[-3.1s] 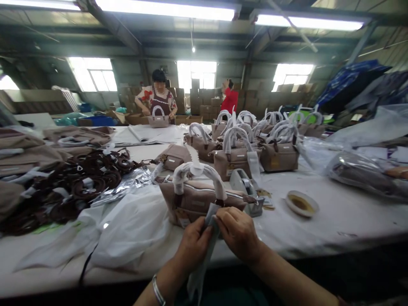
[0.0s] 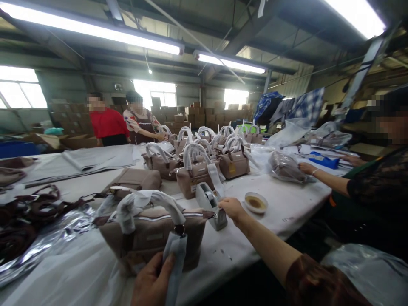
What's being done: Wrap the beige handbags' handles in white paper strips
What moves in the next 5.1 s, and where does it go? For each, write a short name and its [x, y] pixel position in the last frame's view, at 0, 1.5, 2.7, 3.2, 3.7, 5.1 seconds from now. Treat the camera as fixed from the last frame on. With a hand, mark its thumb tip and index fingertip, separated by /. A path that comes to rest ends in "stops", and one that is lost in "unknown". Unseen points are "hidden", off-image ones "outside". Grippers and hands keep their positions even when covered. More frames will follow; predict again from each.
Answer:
white paper strip: [174, 263] [173, 258] [174, 250] [176, 245] [171, 276] [176, 298]
left hand: [175, 253]/[175, 258] [171, 259]/[176, 258] [172, 258]/[175, 264] [174, 259]/[177, 264] [172, 253]/[176, 262] outside
right hand: [219, 202]/[222, 208] [175, 252]/[176, 260] [170, 247]/[178, 258] [174, 243]/[181, 254] [177, 248]/[178, 245] [183, 256]/[187, 268]

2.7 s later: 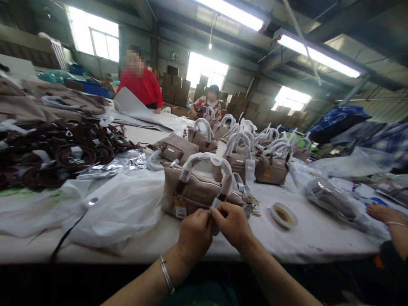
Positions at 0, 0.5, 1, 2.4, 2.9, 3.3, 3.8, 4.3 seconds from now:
white paper strip: [214, 211] [217, 208] [209, 228] [209, 244] [205, 239] [207, 235] [203, 235] [203, 230]
left hand: [212, 216]/[211, 221] [213, 217]/[213, 222] [212, 212]/[213, 221] [209, 249]/[208, 255] [208, 266]/[209, 253] [195, 256]/[198, 244] [202, 239]/[199, 242] [202, 239]/[198, 242]
right hand: [212, 207]/[216, 218] [215, 206]/[219, 217] [218, 211]/[218, 209] [223, 219]/[220, 229] [202, 239]/[198, 242] [205, 235]/[201, 238] [255, 211]/[249, 209] [256, 198]/[253, 201]

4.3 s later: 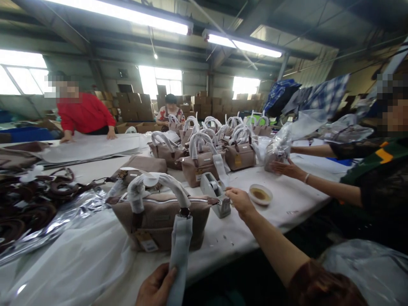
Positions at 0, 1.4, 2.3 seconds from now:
white paper strip: [180, 255] [181, 245] [179, 244]
left hand: [177, 269]/[179, 271] [169, 280]/[176, 279] [165, 283]/[171, 266]
right hand: [227, 194]/[225, 198] [171, 270]/[170, 278] [170, 273]/[168, 279]

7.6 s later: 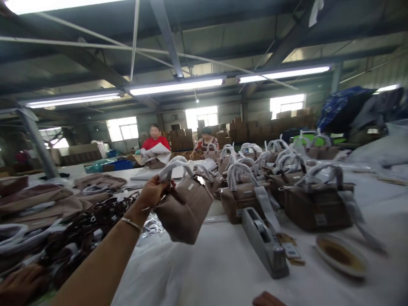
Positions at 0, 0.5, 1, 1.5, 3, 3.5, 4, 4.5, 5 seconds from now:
beige handbag: [185, 208] [193, 283] [214, 284] [212, 268] [209, 244] [209, 247] [210, 252] stops
brown hang tag: hidden hidden hidden hidden [291, 246] [291, 245] [290, 242] [270, 263] [255, 282]
left hand: [172, 179]/[169, 178] [179, 229]/[180, 226] [182, 224]/[189, 221] [186, 275]/[180, 247] [185, 246]/[182, 238] unknown

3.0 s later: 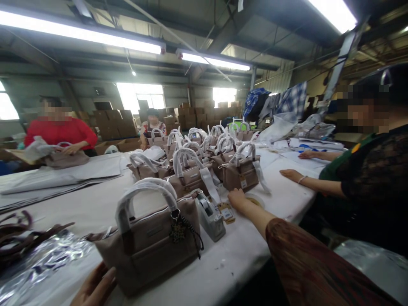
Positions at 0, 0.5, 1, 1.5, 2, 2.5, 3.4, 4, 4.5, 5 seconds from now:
beige handbag: [153, 247] [150, 254] [145, 265] stops
brown hang tag: [227, 213] [226, 215] [225, 218] [207, 251] [196, 273] [188, 290] [150, 293] [127, 295] [130, 290] [137, 277]
right hand: [226, 200]/[228, 197] [225, 176]/[225, 178] [210, 187]/[212, 192] [124, 276]/outside [108, 305]/outside [132, 254]/[132, 262] [131, 236]/[124, 239] [122, 255]/[124, 247] [130, 255]/[126, 252] [124, 253]/[122, 261]

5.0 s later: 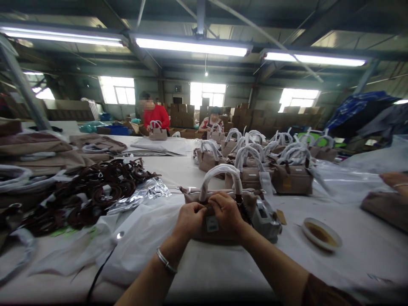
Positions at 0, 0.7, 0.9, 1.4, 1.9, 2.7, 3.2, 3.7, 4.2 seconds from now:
left hand: [205, 209]/[208, 212] [210, 203]/[210, 208] [207, 202]/[210, 202] [205, 199]/[208, 201] [206, 199]/[208, 204] [206, 202]/[209, 207] [209, 208]/[208, 209] [166, 212]/[170, 208] [156, 227]/[151, 212]
right hand: [211, 201]/[208, 205] [211, 196]/[210, 199] [211, 196]/[211, 199] [211, 195]/[210, 198] [211, 194]/[211, 199] [206, 200]/[207, 204] [209, 207]/[208, 205] [220, 236]/[216, 227] [202, 262]/[192, 262]

